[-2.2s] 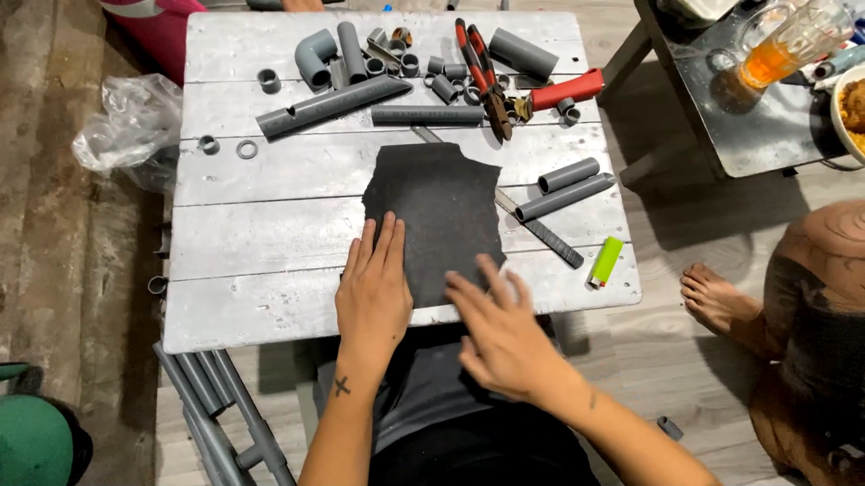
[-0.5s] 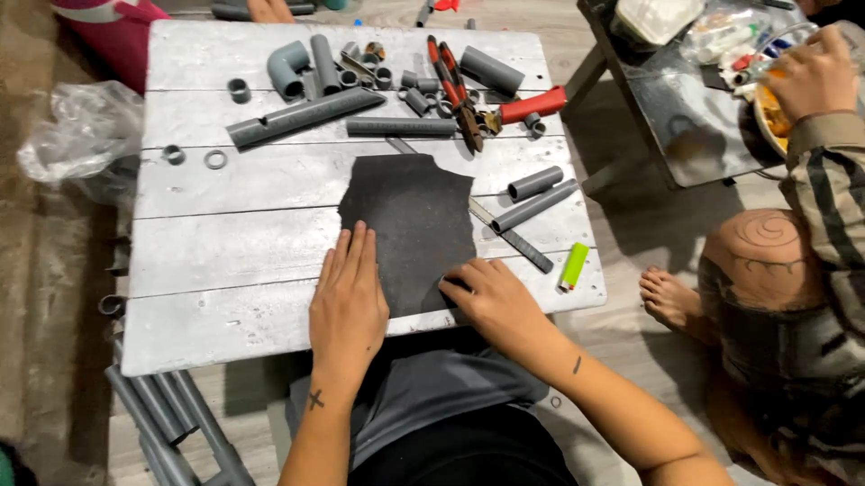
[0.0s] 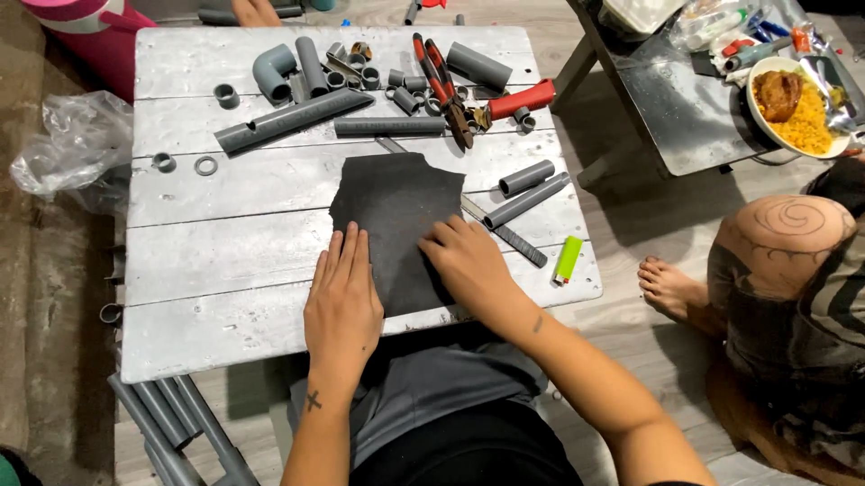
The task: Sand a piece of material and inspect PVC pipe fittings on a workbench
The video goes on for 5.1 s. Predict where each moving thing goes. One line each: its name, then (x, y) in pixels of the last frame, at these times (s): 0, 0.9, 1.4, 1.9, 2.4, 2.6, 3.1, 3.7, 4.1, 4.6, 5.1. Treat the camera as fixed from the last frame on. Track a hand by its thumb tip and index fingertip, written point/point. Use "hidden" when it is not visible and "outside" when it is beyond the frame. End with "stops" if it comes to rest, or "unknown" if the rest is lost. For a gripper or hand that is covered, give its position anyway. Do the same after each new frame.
right hand: (431, 248)/(423, 247) (441, 275)/(428, 259) (440, 277)/(429, 265) (420, 275)/(418, 268) (403, 272)/(407, 275) (438, 254)/(439, 258) (420, 280)/(425, 279) (417, 260)/(413, 260) (413, 248)/(411, 248) (427, 253)/(421, 257) (445, 269)/(443, 272)

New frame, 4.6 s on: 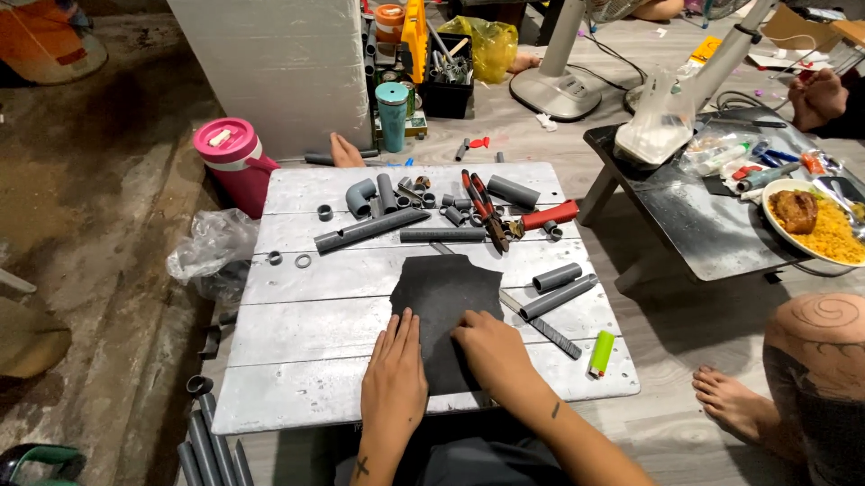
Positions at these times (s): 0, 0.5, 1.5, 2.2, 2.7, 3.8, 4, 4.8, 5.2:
right hand: (467, 342)/(462, 346) (484, 358)/(481, 361) (445, 348)/(440, 344) (470, 367)/(475, 366) (475, 373)/(478, 370) (458, 363)/(446, 356) (466, 363)/(451, 341) (457, 409)/(445, 374) (453, 375)/(441, 345)

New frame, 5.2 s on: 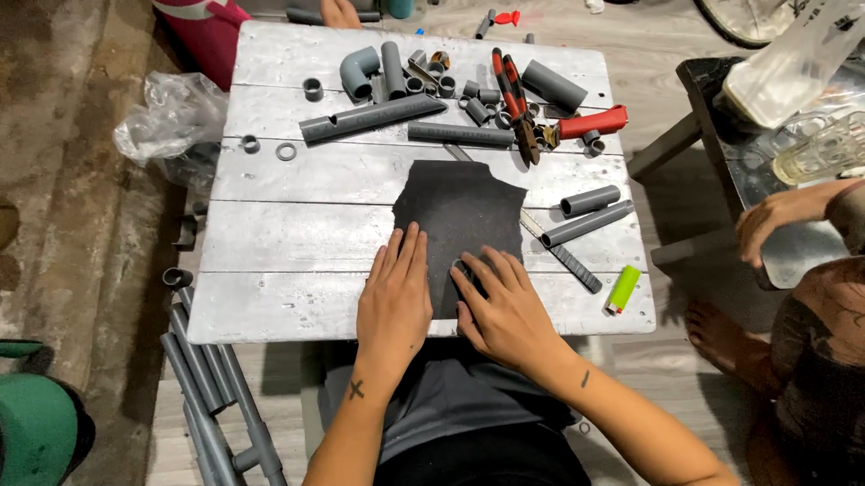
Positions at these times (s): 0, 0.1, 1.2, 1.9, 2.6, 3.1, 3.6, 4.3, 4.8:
thin gray PVC ring: (467, 271) (468, 272) hidden (467, 270) (465, 251) hidden hidden hidden hidden
right hand: (461, 303)/(450, 269) (467, 296)/(458, 273) (485, 259)/(474, 259) (474, 304)/(480, 264) (421, 317)/(451, 241) (431, 353)/(459, 264) (476, 241)/(467, 214) (467, 260)/(457, 253) (472, 263)/(454, 261)

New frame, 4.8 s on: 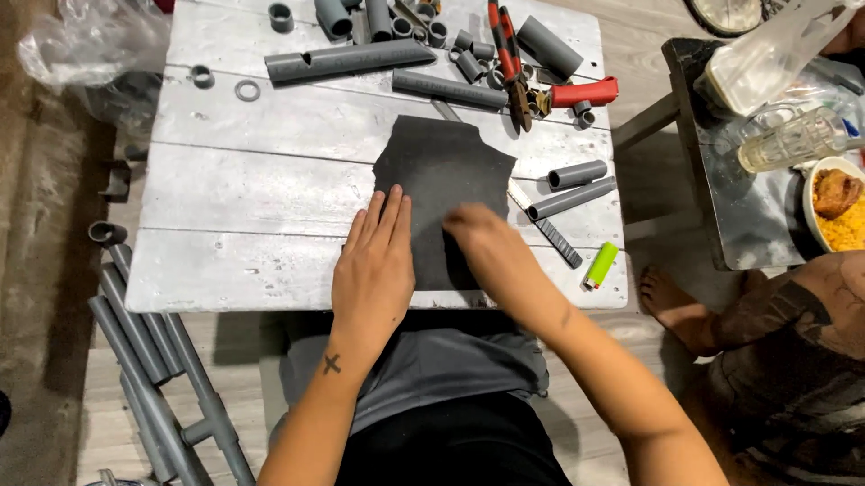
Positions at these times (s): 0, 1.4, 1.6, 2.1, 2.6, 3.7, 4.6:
thin gray PVC ring: hidden (479, 282) (483, 272) (495, 257) (547, 292) (558, 327) (529, 294)
larger gray PVC ring: (247, 90) (247, 90) (247, 90) (247, 85) (374, 150) (554, 336) (280, 129)
small gray PVC ring: hidden hidden hidden (294, 92) (294, 92) (294, 92) (260, 94)
left hand: (399, 241)/(405, 201) (386, 226)/(391, 183) (260, 118)/(257, 100) (229, 76)/(223, 79) (354, 142)/(359, 154) (512, 330)/(526, 336) (253, 100)/(243, 103)
right hand: (460, 236)/(440, 233) (485, 302)/(479, 291) (489, 291)/(485, 276) (504, 258)/(505, 258) (583, 293)/(566, 285) (592, 334)/(575, 322) (559, 297)/(549, 292)

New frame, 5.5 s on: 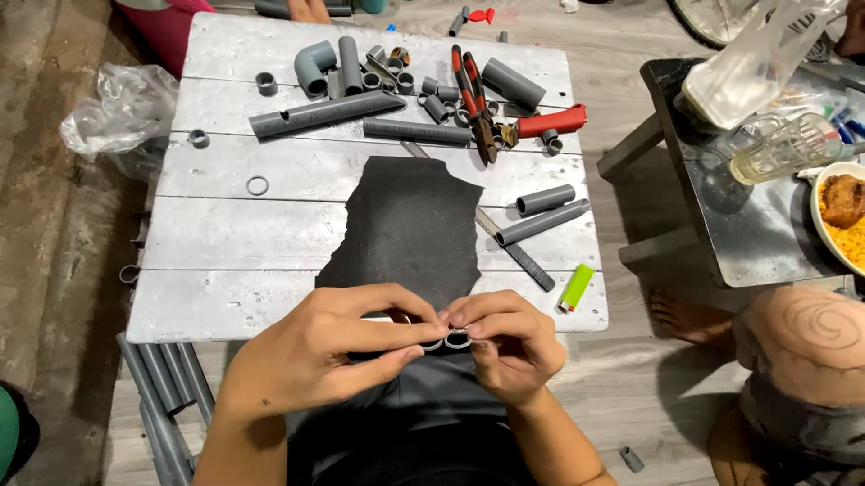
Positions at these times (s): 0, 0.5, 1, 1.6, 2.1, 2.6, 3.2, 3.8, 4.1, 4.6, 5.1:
thin gray PVC ring: (458, 339) (458, 340) (469, 347) (416, 258) hidden hidden hidden hidden hidden hidden hidden
small gray PVC ring: (431, 343) (429, 345) (334, 237) (280, 176) stops
left hand: (417, 353)/(443, 337) (415, 352)/(443, 340) (281, 208)/(279, 192) (316, 230)/(311, 211) (370, 292)/(351, 239) (370, 293)/(352, 240) (373, 292)/(354, 236) (376, 293)/(357, 234) (374, 291)/(355, 234) (372, 292)/(356, 236) (376, 293)/(360, 239)
right hand: (477, 336)/(472, 330) (478, 338)/(473, 332) (485, 337)/(485, 342) (455, 271)/(450, 263) (417, 260)/(411, 258) (426, 294)/(418, 286) (452, 219)/(449, 231) (405, 226)/(412, 229) (469, 264)/(465, 269) (437, 230)/(439, 233) (397, 245)/(396, 248)

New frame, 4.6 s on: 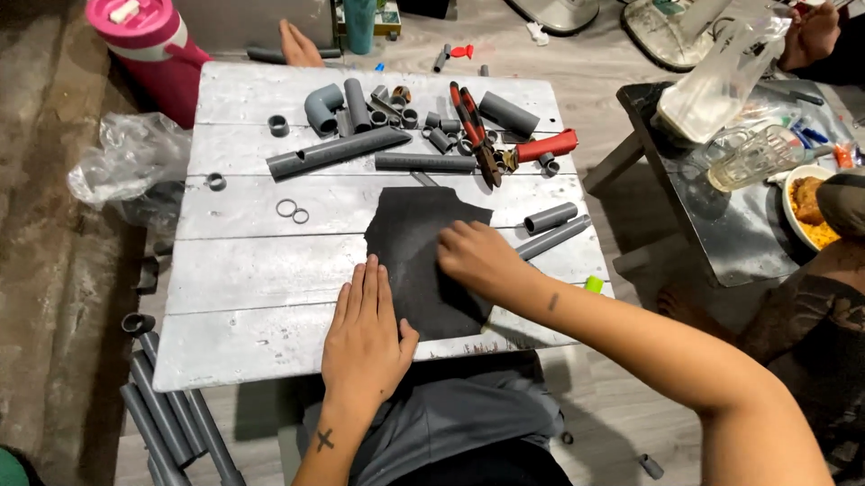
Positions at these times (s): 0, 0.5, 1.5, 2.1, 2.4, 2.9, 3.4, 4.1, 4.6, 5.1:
right hand: (453, 257)/(455, 259) (417, 274)/(416, 277) (465, 312)/(459, 308) (474, 300)/(469, 299) (413, 277)/(409, 280) (434, 319)/(427, 318) (473, 276)/(464, 273) (477, 284)/(472, 283) (433, 247)/(430, 250) (424, 301)/(419, 300)

